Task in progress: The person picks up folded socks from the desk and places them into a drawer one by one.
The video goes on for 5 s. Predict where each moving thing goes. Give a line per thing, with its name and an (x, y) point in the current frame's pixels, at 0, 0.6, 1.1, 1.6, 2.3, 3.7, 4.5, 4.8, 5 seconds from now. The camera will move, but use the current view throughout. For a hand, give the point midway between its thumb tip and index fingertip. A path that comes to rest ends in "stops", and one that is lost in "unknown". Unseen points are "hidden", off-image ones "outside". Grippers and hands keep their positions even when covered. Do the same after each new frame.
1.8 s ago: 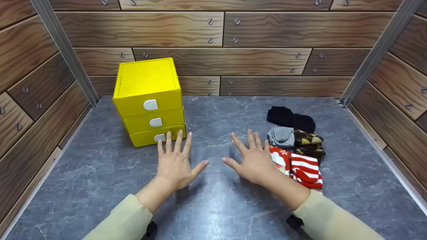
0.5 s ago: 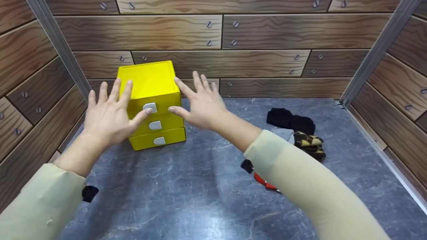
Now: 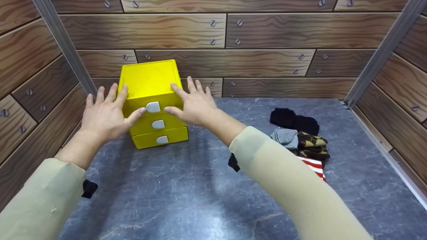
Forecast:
yellow three-drawer cabinet: (153, 101) (155, 102) (167, 102) (191, 101) (212, 100) (229, 99) (228, 96) stops
yellow drawer with white handle: (153, 105) (155, 105) (167, 105) (192, 104) (213, 103) (230, 103) stops
left hand: (144, 101) (147, 102) (159, 103) (184, 101) (205, 100) (218, 91) stops
right hand: (176, 99) (179, 100) (192, 101) (216, 101) (237, 101) (254, 101) (259, 97) (250, 106) (241, 107)

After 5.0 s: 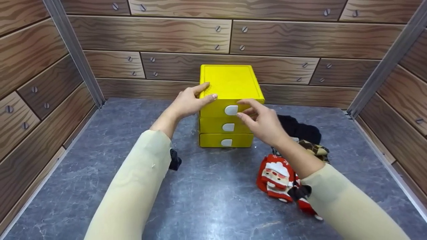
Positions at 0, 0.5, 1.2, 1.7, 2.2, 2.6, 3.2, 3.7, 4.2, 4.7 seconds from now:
yellow drawer with white handle: (232, 109) (232, 109) (233, 118) (234, 124) (234, 129) stops
right hand: (243, 113) (239, 115) (242, 132) (242, 143) (242, 155) (243, 156) (288, 149) (304, 155) (302, 167) (300, 175)

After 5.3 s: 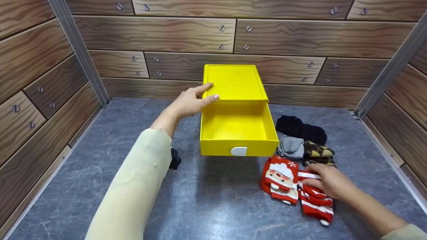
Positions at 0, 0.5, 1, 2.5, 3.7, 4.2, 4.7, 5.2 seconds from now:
red and white striped socks: (316, 196) (315, 194) (315, 194) (309, 131) (226, 118) (223, 124) stops
right hand: (305, 179) (308, 174) (310, 186) (317, 122) (228, 110) (225, 121) (225, 123) (239, 124)

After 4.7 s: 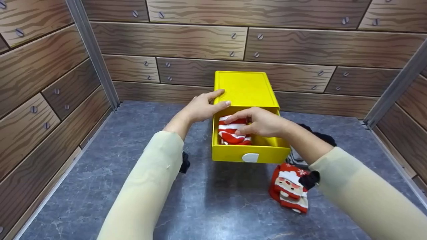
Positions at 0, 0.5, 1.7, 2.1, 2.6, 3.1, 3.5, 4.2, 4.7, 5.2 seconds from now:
right hand: (236, 130) (250, 131) (262, 127) (305, 129) (309, 162) (303, 177) (298, 182) (296, 184) (295, 183) (301, 182)

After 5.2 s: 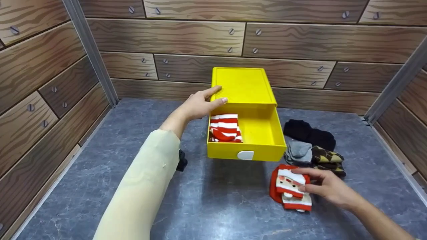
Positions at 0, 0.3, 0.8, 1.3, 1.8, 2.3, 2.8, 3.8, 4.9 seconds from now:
red Santa socks: (291, 187) (296, 179) (315, 152) (312, 123) (281, 112) (261, 117) (257, 122) (255, 126) (254, 128)
right hand: (299, 179) (306, 172) (328, 148) (326, 119) (295, 108) (272, 111) (266, 119) (263, 127) (261, 135)

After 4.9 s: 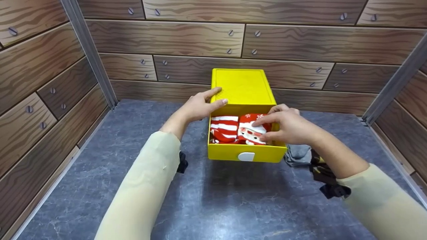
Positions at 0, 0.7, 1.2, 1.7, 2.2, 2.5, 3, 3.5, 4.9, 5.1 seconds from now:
yellow drawer with white handle: (246, 135) (246, 135) (246, 135) (246, 135) (246, 135) (246, 135) (246, 135) (246, 134) (244, 120) (244, 118)
right hand: (261, 136) (260, 135) (265, 130) (275, 125) (278, 145) (263, 162) (252, 162) (251, 160) (248, 129) (248, 126)

